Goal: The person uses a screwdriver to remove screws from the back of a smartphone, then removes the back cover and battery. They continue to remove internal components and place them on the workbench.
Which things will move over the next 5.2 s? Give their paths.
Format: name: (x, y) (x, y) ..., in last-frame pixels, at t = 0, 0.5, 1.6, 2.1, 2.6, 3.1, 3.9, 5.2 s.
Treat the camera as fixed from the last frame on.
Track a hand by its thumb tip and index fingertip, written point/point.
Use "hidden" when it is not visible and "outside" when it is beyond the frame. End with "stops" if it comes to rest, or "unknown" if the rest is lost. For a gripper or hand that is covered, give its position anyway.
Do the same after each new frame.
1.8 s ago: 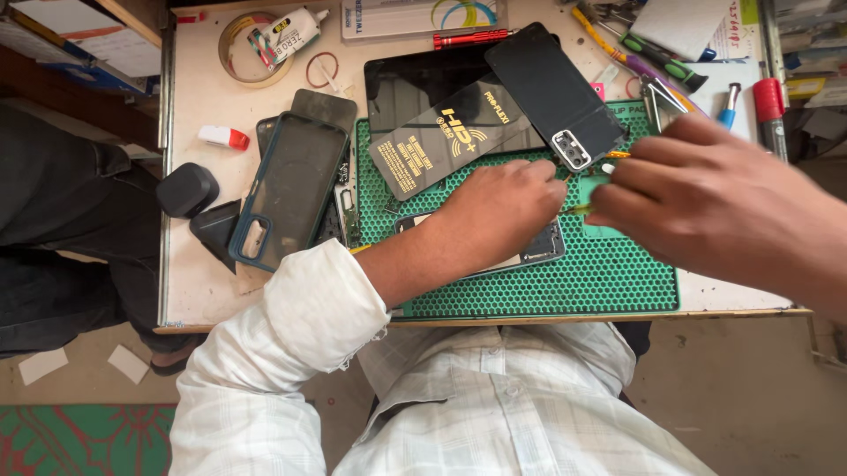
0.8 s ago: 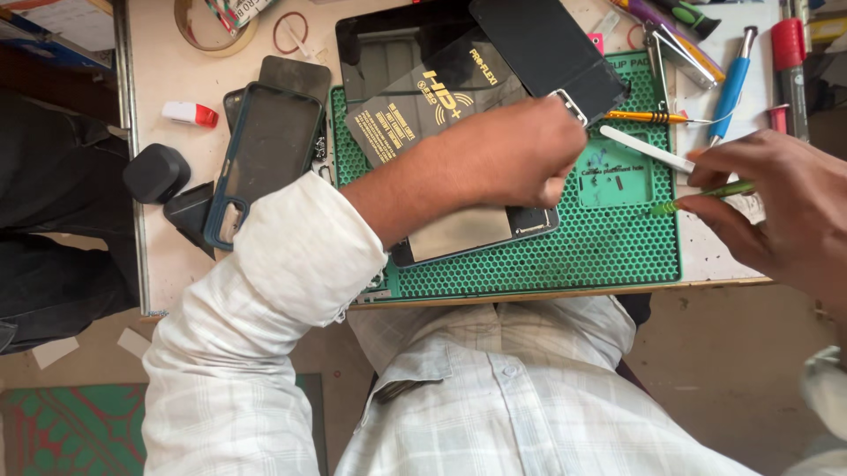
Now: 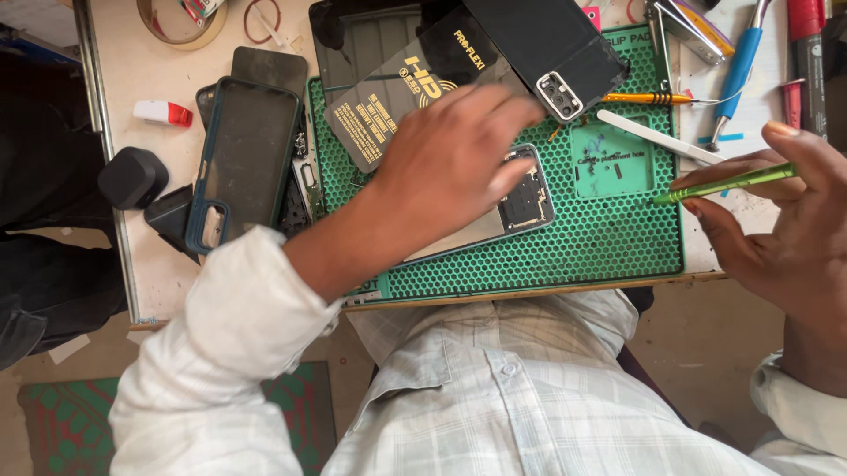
green precision screwdriver: (728, 184) outside hidden outside outside outside hidden outside
light blue smartphone with open back: (468, 212) (626, 23) outside outside outside outside outside outside
left hand: (518, 178)/(518, 132) (686, 16)/outside outside outside outside outside outside outside
right hand: (689, 193)/(779, 120) outside outside outside outside outside unknown

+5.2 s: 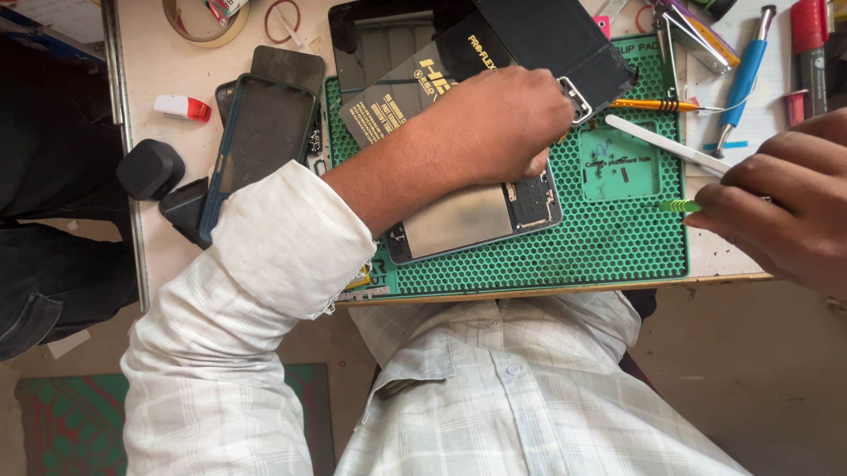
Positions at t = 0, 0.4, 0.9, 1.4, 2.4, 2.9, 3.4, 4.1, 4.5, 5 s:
green precision screwdriver: (688, 205) (662, 205) (693, 193) (707, 212) (624, 204) (615, 201) (626, 201) (676, 189) (657, 166) (685, 138)
light blue smartphone with open back: (471, 212) (471, 212) (471, 212) (462, 226) (457, 217) (460, 207) (492, 187) (531, 173) (546, 153) (569, 121)
left hand: (534, 151)/(532, 133) (536, 148)/(543, 125) (588, 134)/(595, 132) (497, 269)/(475, 178) (491, 271)/(474, 168) (499, 264)/(480, 156) (537, 250)/(523, 131) (570, 236)/(564, 122) (589, 216)/(588, 101) (611, 150)/(627, 130)
right hand: (699, 228)/(719, 206) (668, 224)/(681, 198) (650, 207)/(702, 164) (660, 217)/(756, 160) (576, 215)/(664, 171) (565, 213)/(653, 165) (578, 214)/(671, 164) (609, 203)/(720, 144) (672, 200)/(690, 159) (712, 161)/(666, 118)

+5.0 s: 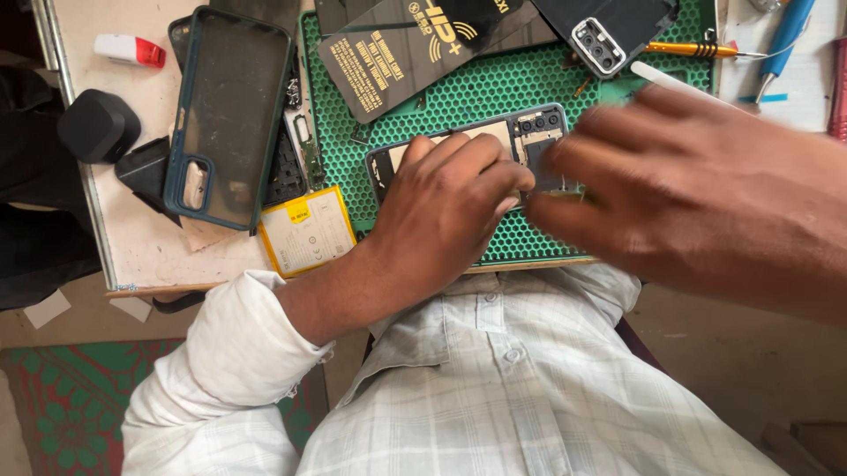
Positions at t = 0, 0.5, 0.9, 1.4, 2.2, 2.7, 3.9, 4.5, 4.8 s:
green precision screwdriver: (566, 197) (594, 191) (582, 170) (632, 163) (823, 153) (844, 159) outside outside outside
light blue smartphone with open back: (470, 167) (481, 149) (486, 138) (491, 134) (527, 115) (552, 114) (620, 94) (624, 110) (624, 110)
left hand: (509, 197)/(520, 181) (531, 175)/(540, 166) (534, 164)/(538, 158) (550, 166)/(541, 166) (552, 198)/(541, 33) (577, 207)/(588, 8) outside (673, 13)/outside (681, 29)/outside
right hand: (591, 220)/(548, 178) (608, 220)/(639, 166) (631, 208)/(639, 173) (686, 200)/(706, 160) (823, 155)/(842, 142) (829, 172)/(845, 152) outside outside outside

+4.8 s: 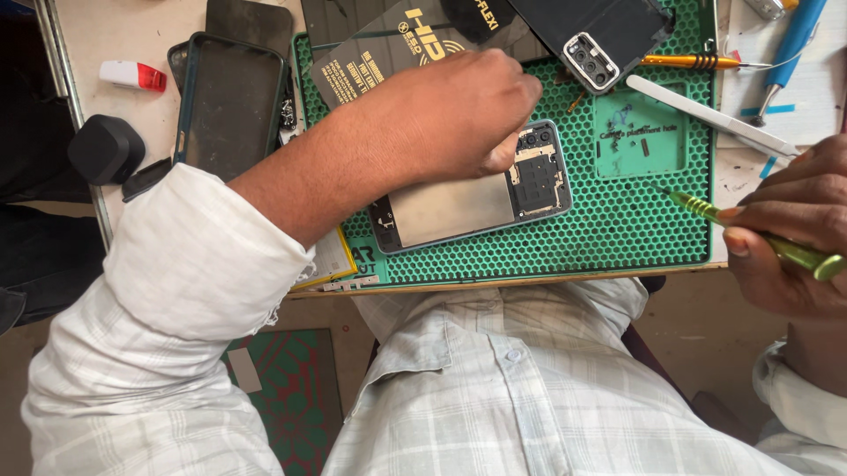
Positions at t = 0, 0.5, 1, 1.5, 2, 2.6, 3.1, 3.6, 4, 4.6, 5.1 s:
green precision screwdriver: (748, 231) (744, 206) (777, 172) (656, 61) (601, 90) (611, 163) (568, 165) (488, 158) (467, 164) (486, 160) (501, 156)
light blue smartphone with open back: (468, 188) (468, 188) (468, 188) (464, 190) (457, 198) (440, 213) (432, 213) (425, 210) (414, 216) (407, 217) (408, 222)
left hand: (505, 141)/(508, 112) (556, 120)/(557, 100) (601, 138)/(628, 77) (544, 231)/(527, 114) (533, 244)/(512, 130) (542, 265)/(503, 145) (537, 265)/(492, 141) (502, 248)/(479, 139) (494, 257)/(470, 143) (468, 188)/(455, 162) (475, 183)/(462, 159)
right hand: (724, 220)/(742, 206) (700, 204)/(728, 191) (701, 193)/(846, 116) (624, 125)/outside (555, 122)/outside (577, 178)/(671, 111) (532, 179)/(597, 117) (514, 171)/(542, 143) (530, 162)/(490, 130) (537, 172)/(528, 124) (530, 192)/(590, 139)

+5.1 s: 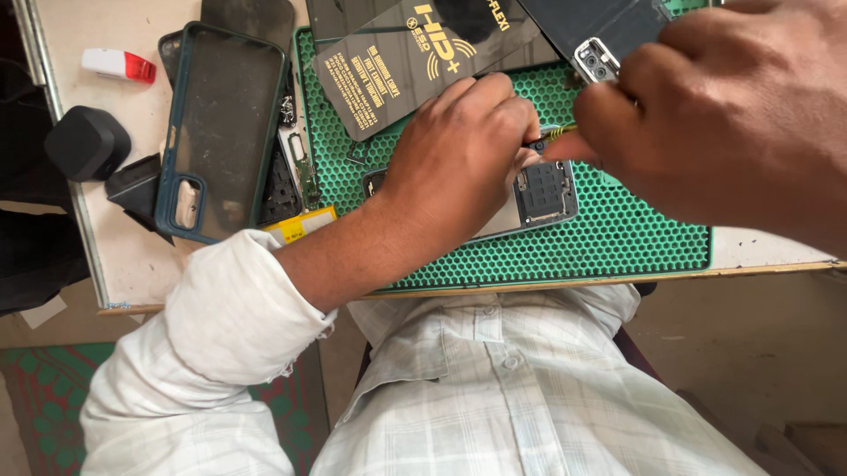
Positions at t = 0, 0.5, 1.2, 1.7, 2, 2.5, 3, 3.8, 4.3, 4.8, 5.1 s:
green precision screwdriver: (562, 132) (583, 121) (769, 203) (742, 193) (737, 195) (773, 155) (700, 151) (737, 163) stops
light blue smartphone with open back: (472, 186) (491, 181) (495, 183) (494, 174) (487, 177) (473, 185) (466, 184) (475, 150) (454, 78) (436, 52) (418, 68)
left hand: (531, 156)/(525, 135) (537, 119)/(533, 113) (540, 123)/(537, 103) (542, 105)/(531, 93) (558, 113)/(534, 95) (611, 108)/(615, 93) (466, 256)/(485, 177) (452, 188)/(445, 144) (426, 77)/outside (517, 123)/(412, 53) (512, 153)/(382, 73)
right hand: (579, 162)/(631, 121) (628, 163)/(649, 119) (752, 226)/(776, 205) (745, 224)/(774, 200) (743, 230)/(771, 208) (770, 182)/(789, 162) (714, 177)/(740, 174) (692, 162)/(720, 137) (603, 140)/(609, 99) (577, 177)/(561, 145) (562, 169)/(542, 164)

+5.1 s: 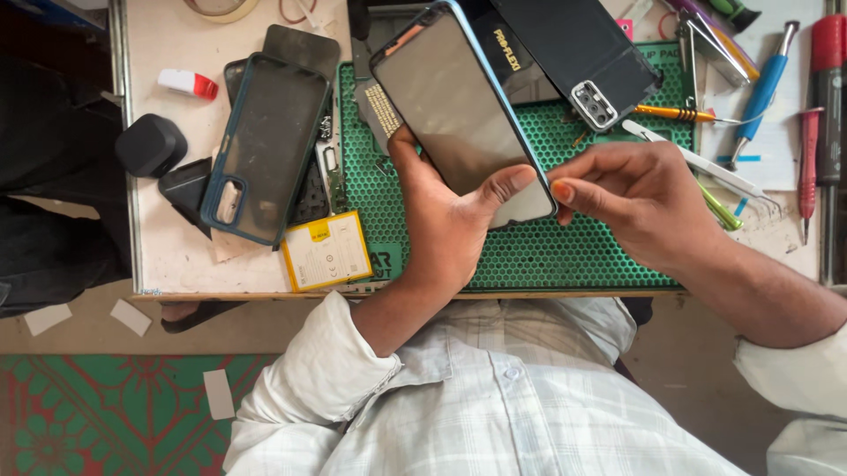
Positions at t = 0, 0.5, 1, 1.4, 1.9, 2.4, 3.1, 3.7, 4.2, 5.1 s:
light blue smartphone with open back: (462, 115) (468, 137) (490, 160) (530, 161) (554, 154) (587, 161) (618, 187) (599, 205) (598, 236) (633, 108)
left hand: (527, 173)/(438, 116) (525, 200)/(436, 132) (527, 213)/(461, 152) (574, 222)/(492, 139) (591, 216)/(507, 127) (604, 233)/(532, 133) (599, 237)/(624, 116) (603, 270)/(623, 138) (599, 285)/(659, 187) (699, 77)/(688, 51)
right hand: (561, 190)/(547, 187) (552, 209)/(538, 192) (545, 218)/(535, 191) (570, 184)/(566, 149) (615, 136)/(622, 77) (686, 114)/(674, 110) (759, 206)/(771, 149) (727, 198)/(707, 124) (759, 224)/(761, 207) (744, 185)/(734, 125)

